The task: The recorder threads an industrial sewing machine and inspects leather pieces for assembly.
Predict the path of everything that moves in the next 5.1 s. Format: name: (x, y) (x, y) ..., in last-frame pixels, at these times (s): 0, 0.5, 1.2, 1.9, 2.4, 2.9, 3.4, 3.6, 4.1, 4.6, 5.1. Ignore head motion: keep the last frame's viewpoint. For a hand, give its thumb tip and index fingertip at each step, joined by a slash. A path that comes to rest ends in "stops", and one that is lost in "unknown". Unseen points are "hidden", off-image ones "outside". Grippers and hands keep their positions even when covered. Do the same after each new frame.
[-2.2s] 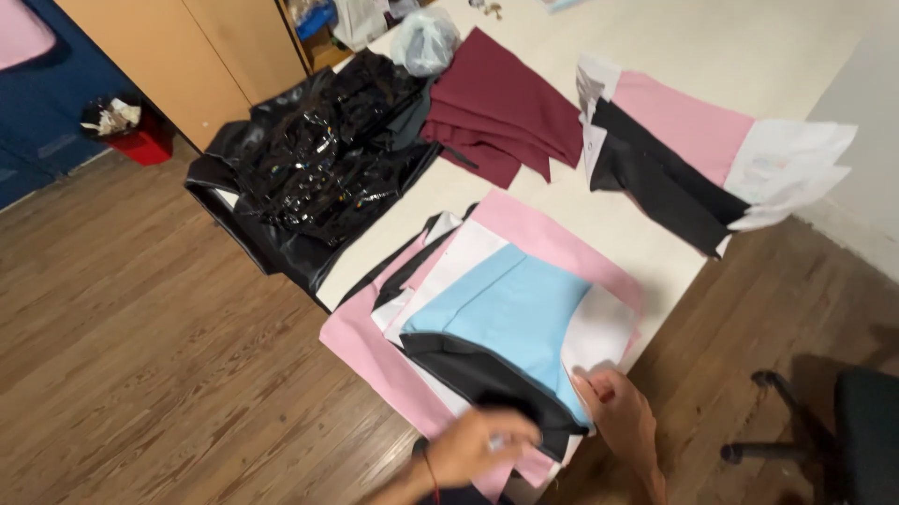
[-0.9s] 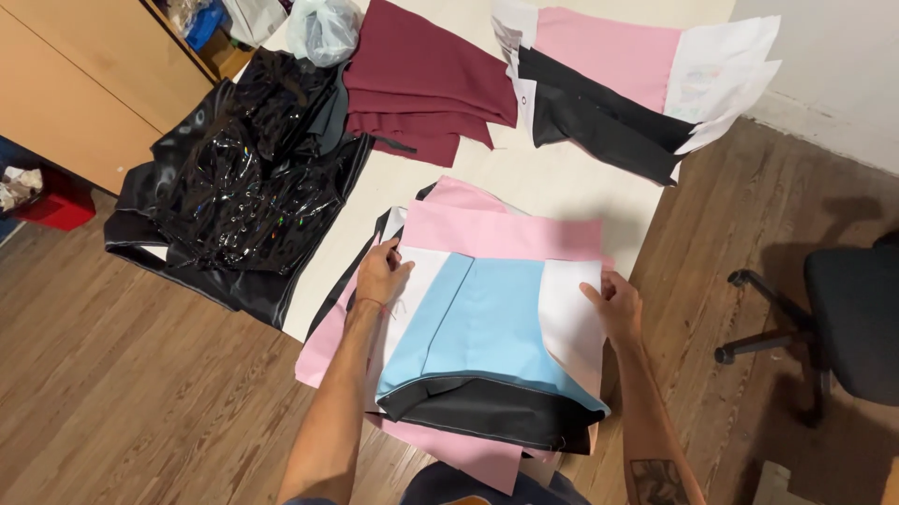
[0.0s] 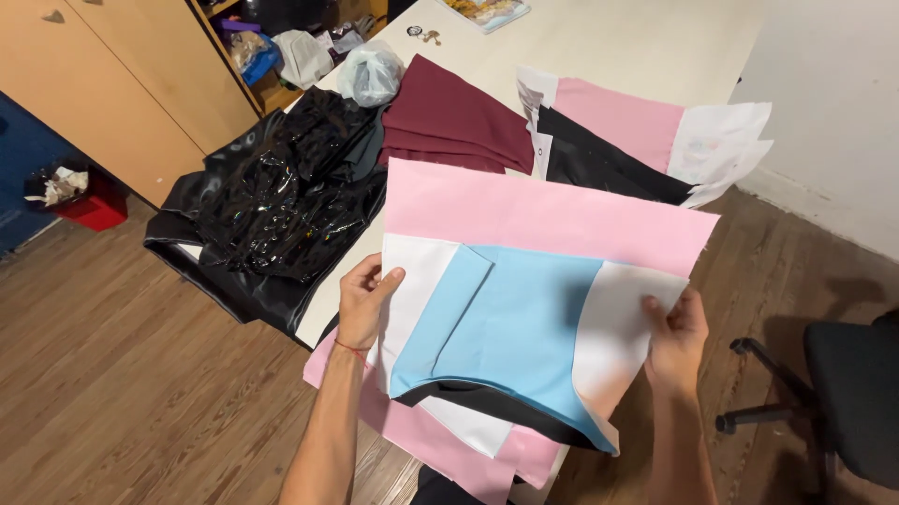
blue, white and pink sewn leather piece: (527, 297) (524, 269) (516, 251) (516, 255) (518, 261) (523, 262) (515, 264) (517, 265) (515, 266) (526, 249) (541, 255)
left hand: (403, 272)/(403, 256) (393, 245)/(391, 236) (398, 221)/(398, 213) (394, 224)/(394, 210) (414, 261)/(413, 241) (414, 269)/(411, 254) (407, 247)/(410, 243) (407, 248)/(411, 243) (404, 249)/(409, 245) (408, 250)/(414, 244) (501, 277)/(441, 207)
right hand: (650, 299)/(660, 288) (645, 273)/(649, 258) (626, 246)/(644, 223) (623, 265)/(622, 255) (613, 284)/(611, 268) (623, 290)/(620, 278) (625, 268)/(619, 257) (626, 267)/(620, 258) (626, 270)/(622, 256) (614, 284)/(606, 277) (574, 290)/(650, 264)

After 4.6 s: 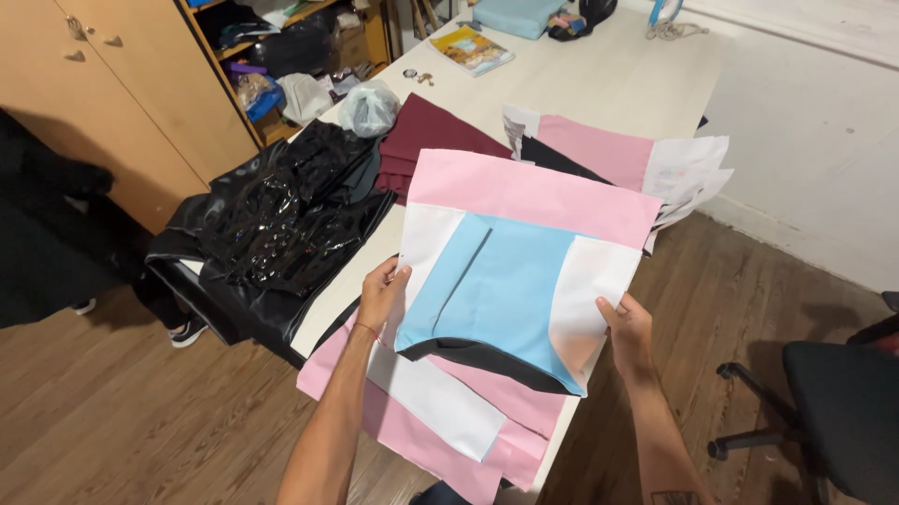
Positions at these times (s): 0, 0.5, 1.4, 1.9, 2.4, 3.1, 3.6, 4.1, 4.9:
blue, white and pink sewn leather piece: (517, 267) (531, 270) (537, 271) (568, 275) (564, 280) (559, 276) (559, 265) (556, 269) (558, 274)
left hand: (407, 268)/(413, 263) (494, 292)/(438, 225) (435, 245)/(427, 221) (472, 213)/(479, 204) (474, 224)/(477, 205) (467, 219)/(470, 204) (465, 217)/(467, 202) (470, 215)/(468, 183) (466, 213)/(462, 187)
right hand: (599, 299)/(593, 293) (561, 303)/(631, 278) (646, 299)/(657, 281) (663, 322)/(677, 298) (665, 333)/(682, 309) (664, 309)/(674, 298) (661, 313)/(667, 280) (670, 288)/(657, 283) (674, 290)/(667, 285)

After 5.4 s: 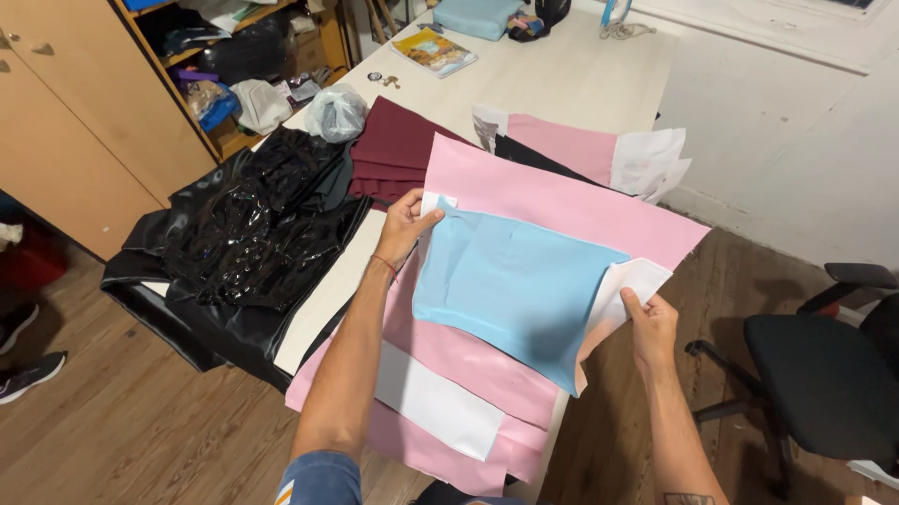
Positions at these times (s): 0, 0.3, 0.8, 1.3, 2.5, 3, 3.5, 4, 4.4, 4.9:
blue, white and pink sewn leather piece: (534, 264) (536, 260) (536, 260) (527, 266) (523, 264) (523, 270) (523, 266) (530, 240) (538, 231) (601, 279)
left hand: (442, 212)/(441, 196) (445, 210)/(433, 183) (447, 209)/(411, 170) (444, 214)/(440, 199) (439, 222)/(434, 201) (436, 225)/(429, 206) (432, 225)/(429, 205) (429, 238)/(430, 239) (433, 234)/(441, 232) (520, 267)/(480, 196)
right hand: (626, 291)/(621, 287) (625, 287)/(621, 283) (624, 280)/(620, 277) (624, 283)/(622, 275) (521, 234)/(507, 192) (677, 263)/(674, 224) (628, 281)/(638, 242) (613, 280)/(603, 274) (633, 266)/(623, 262) (697, 322)/(686, 313)

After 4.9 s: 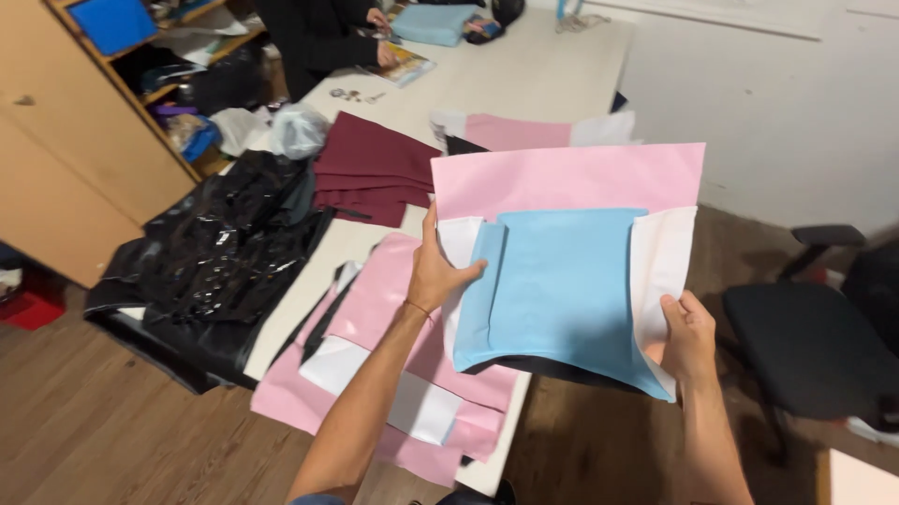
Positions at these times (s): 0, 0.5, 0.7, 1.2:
blue, white and pink sewn leather piece: (565, 267) (719, 421) outside outside
left hand: (481, 263)/(434, 198) (667, 336)/(680, 293) (849, 459)/outside outside
right hand: (665, 297)/(655, 290) outside outside outside

